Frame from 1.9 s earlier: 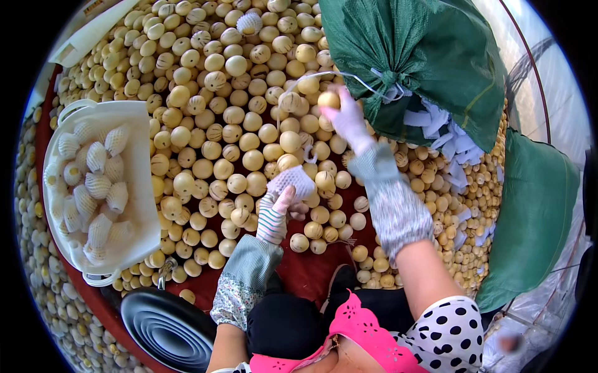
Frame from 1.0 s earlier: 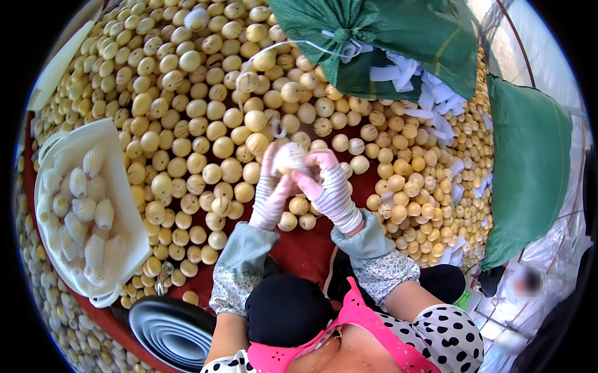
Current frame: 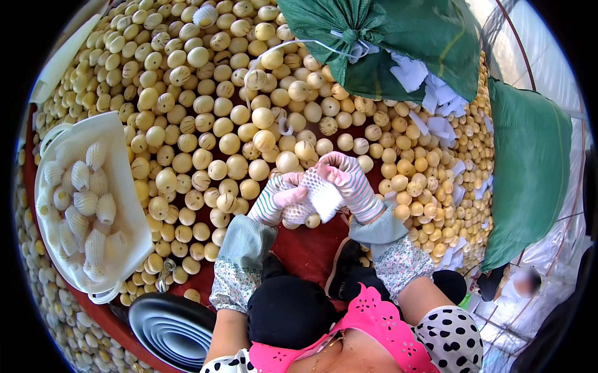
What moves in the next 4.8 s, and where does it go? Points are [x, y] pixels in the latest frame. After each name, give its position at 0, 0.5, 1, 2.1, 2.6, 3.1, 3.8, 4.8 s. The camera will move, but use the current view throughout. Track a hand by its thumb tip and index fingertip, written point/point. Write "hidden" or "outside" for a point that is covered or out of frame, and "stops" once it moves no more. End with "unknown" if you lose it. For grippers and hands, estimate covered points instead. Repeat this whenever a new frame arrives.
yellow striped melon: [297, 209] [283, 217] [296, 200] [292, 223] [300, 204] [184, 131] hidden hidden
white foam net sleeve: [297, 209] [283, 217] [296, 200] [292, 223] [300, 204] [184, 131] hidden hidden
white foam net sleeve: [323, 194] [306, 173] [301, 171] [305, 180] [303, 172] [153, 106] hidden hidden
yellow striped melon: hidden hidden hidden [297, 192] [303, 174] [155, 108] hidden hidden
white foam net sleeve: hidden hidden hidden hidden hidden [411, 77] [301, 181] [317, 185]
left hand: [301, 191]/[312, 185] [282, 186]/[307, 171] [289, 174]/[306, 169] [289, 202]/[307, 176] [287, 171]/[310, 166] [163, 105]/[149, 92] [158, 124]/[146, 110] [315, 185]/[316, 189]
right hand: [324, 168]/[318, 166] [293, 104]/[301, 91] [348, 105]/[340, 85] [318, 183]/[325, 181] [340, 162]/[344, 155] [413, 77]/[422, 80] [312, 171]/[310, 161] [318, 131]/[332, 117]

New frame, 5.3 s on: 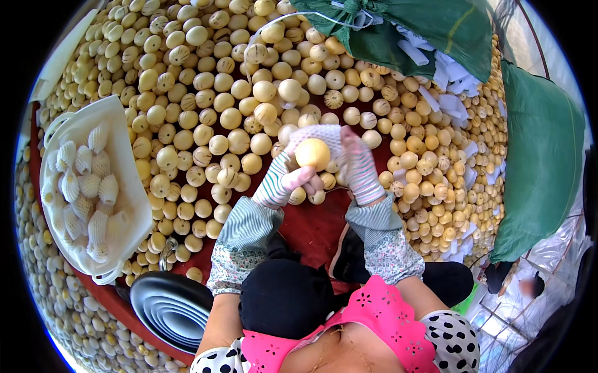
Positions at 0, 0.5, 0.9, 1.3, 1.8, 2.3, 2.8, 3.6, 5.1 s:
white foam net sleeve: [320, 141] [291, 144] [295, 174] [294, 183] [300, 215] [236, 173] [189, 165] [186, 172] [286, 187]
yellow striped melon: [312, 154] [293, 145] [299, 170] [298, 181] [303, 215] [236, 173] [188, 164] [184, 169] [282, 190]
white foam net sleeve: hidden hidden [399, 43] [315, 152] [327, 174] [238, 134] [174, 135] [169, 139] [289, 150]
left hand: [295, 173]/[303, 141] [303, 167]/[275, 122] [283, 158]/[306, 159] [295, 156]/[293, 136] [297, 185]/[325, 186] [223, 146]/[243, 131] [164, 154]/[177, 139] [155, 162]/[171, 143] [297, 166]/[280, 134]
right hand: [336, 131]/[309, 131] [300, 161]/[307, 158] [397, 51]/[408, 44] [327, 154]/[314, 124] [308, 153]/[304, 143] [326, 114]/[307, 118] [247, 102]/[270, 78] [295, 78]/[297, 61] [301, 166]/[308, 164]

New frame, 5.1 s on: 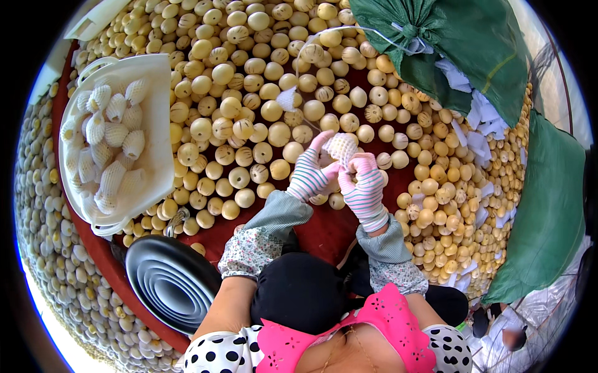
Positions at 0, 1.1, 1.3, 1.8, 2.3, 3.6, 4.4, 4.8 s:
white foam net sleeve: [328, 182] [88, 247] hidden hidden hidden hidden hidden hidden
yellow striped melon: [328, 182] [88, 247] hidden hidden hidden hidden hidden hidden
white foam net sleeve: [341, 149] [69, 241] hidden hidden hidden hidden hidden hidden
yellow striped melon: [341, 149] [69, 241] hidden hidden hidden hidden hidden hidden
white sack string: [348, 27] [348, 27] [348, 27] [348, 27] [348, 27] [330, 58] [461, 41] [506, 52]
white foam net sleeve: hidden hidden hidden [455, 77] [422, 99] hidden [334, 153] [332, 150]
left hand: [345, 165]/[335, 134] [74, 241]/[62, 241] [70, 178]/[53, 171] [96, 161]/[83, 152] [304, 134]/[305, 124] [331, 159]/[335, 156] [331, 149]/[337, 150] [334, 151]/[343, 144]
right hand: [348, 167]/[356, 167] [346, 165]/[342, 155] [371, 163]/[373, 154] [448, 92]/[450, 77] [423, 97]/[430, 83] [263, 95]/[266, 79] unknown

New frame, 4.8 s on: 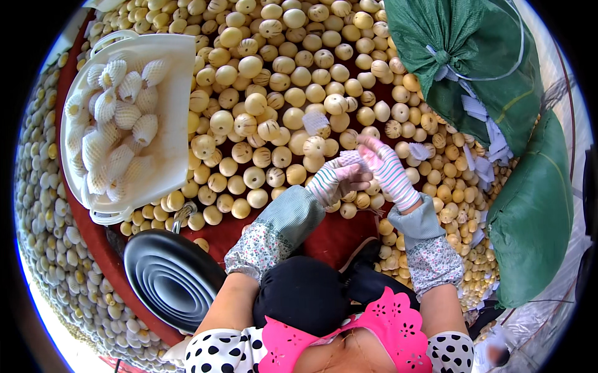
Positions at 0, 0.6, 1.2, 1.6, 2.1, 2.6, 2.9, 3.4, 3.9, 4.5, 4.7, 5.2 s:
white foam net sleeve: [353, 162] [359, 173] [355, 160] [335, 135] [374, 159] [357, 158] [345, 166] [353, 209] [357, 213] [371, 234] [364, 203] [354, 215]
yellow striped melon: hidden [432, 63] [432, 63] [411, 112] [408, 184] [400, 171] [386, 176] [404, 223] [411, 227] [421, 239] [411, 212] [410, 234]
white foam net sleeve: [420, 150] [420, 150] [420, 150] [420, 150] [420, 150] [420, 150] [424, 155] [376, 208] [386, 207] [388, 216] [369, 169] [382, 181]
yellow striped melon: hidden hidden hidden hidden [408, 147] [408, 147] [408, 147] [408, 147] [408, 147] [409, 147] [406, 156] [387, 188]
left hand: [356, 164]/[364, 158] [356, 167]/[364, 169] [349, 162]/[355, 162] [336, 139]/[338, 132] [359, 165]/[377, 158] [354, 161]/[351, 137] [334, 150]/[351, 153] [374, 196]/[377, 178] [375, 193]/[378, 185] [380, 208]/[385, 211] [381, 184]/[379, 167] [362, 182]/[378, 192]
right hand: [362, 147]/[359, 139] [404, 78]/[404, 70] [412, 86]/[407, 72] [393, 120]/[394, 96] [392, 165]/[375, 158] [382, 176]/[391, 161] [427, 160]/[436, 150] [386, 197]/[382, 189] [390, 191]/[380, 187] [389, 151]/[397, 136] [400, 156]/[399, 145] [396, 182]/[375, 171]

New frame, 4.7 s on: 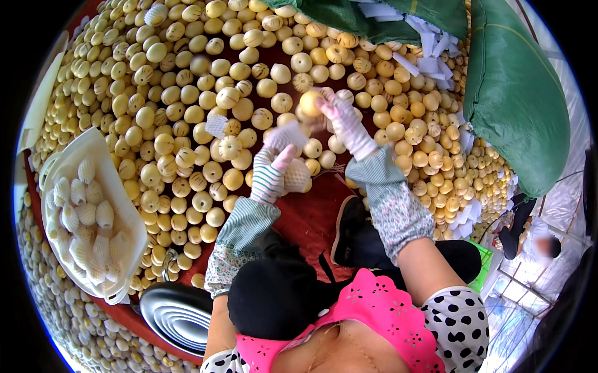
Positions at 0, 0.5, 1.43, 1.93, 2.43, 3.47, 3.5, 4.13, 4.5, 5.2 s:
white foam net sleeve: [295, 175] [283, 196] [175, 141] [119, 188] [88, 224] outside outside hidden hidden hidden
yellow striped melon: [295, 175] [282, 198] [175, 141] [119, 189] [87, 225] outside outside hidden hidden hidden
white foam net sleeve: [285, 138] [299, 144] [146, 119] hidden hidden hidden hidden hidden hidden hidden
yellow striped melon: [311, 104] [282, 156] [133, 132] hidden hidden hidden hidden hidden hidden hidden
left hand: [299, 148]/[295, 130] [263, 163]/[302, 157] [140, 124]/[137, 109] [62, 229]/[46, 229] [65, 225]/[71, 218] outside outside outside [149, 344]/[129, 341] [322, 156]/[322, 154]
right hand: [313, 106]/[309, 95] [309, 138]/[288, 138] [297, 141]/[290, 134] [294, 155]/[289, 150] [273, 169]/[267, 163] [267, 157]/[254, 159] [263, 156]/[250, 157] [291, 162]/[279, 153] [374, 95]/[374, 90] [384, 80]/[395, 66]

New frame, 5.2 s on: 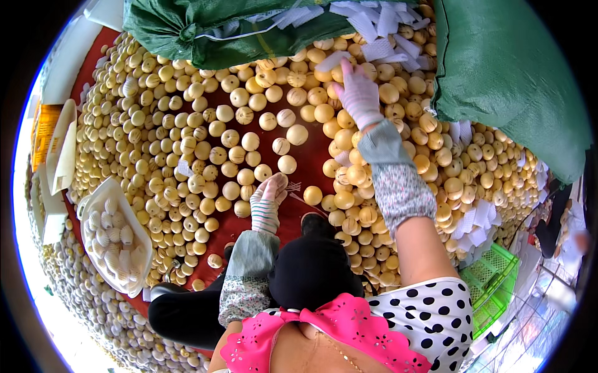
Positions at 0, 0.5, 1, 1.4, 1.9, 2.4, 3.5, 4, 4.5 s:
white foam net sleeve: [332, 62] [291, 144] [320, 211] [321, 199] [272, 194] [256, 172] [241, 159] [243, 166] [360, 183]
yellow striped melon: hidden hidden hidden hidden [309, 127] [302, 169] [517, 279] hidden hidden
yellow striped melon: hidden hidden hidden hidden hidden hidden hidden [401, 162] [373, 178]
left hand: [271, 179]/[278, 176] [255, 183]/[258, 171] [308, 207]/[321, 205] [318, 204]/[324, 202] [277, 190]/[283, 187] [309, 188]/[281, 160] [226, 161]/[230, 145] [224, 165]/[232, 156] [347, 200]/[335, 162]
right hand: [333, 86]/[342, 66] [291, 131]/[291, 116] [317, 189]/[320, 191] [327, 124]/[330, 111] [318, 127]/[308, 112] [310, 152]/[311, 175] [514, 288]/[513, 277] [398, 173]/[408, 154] [393, 169]/[366, 188]

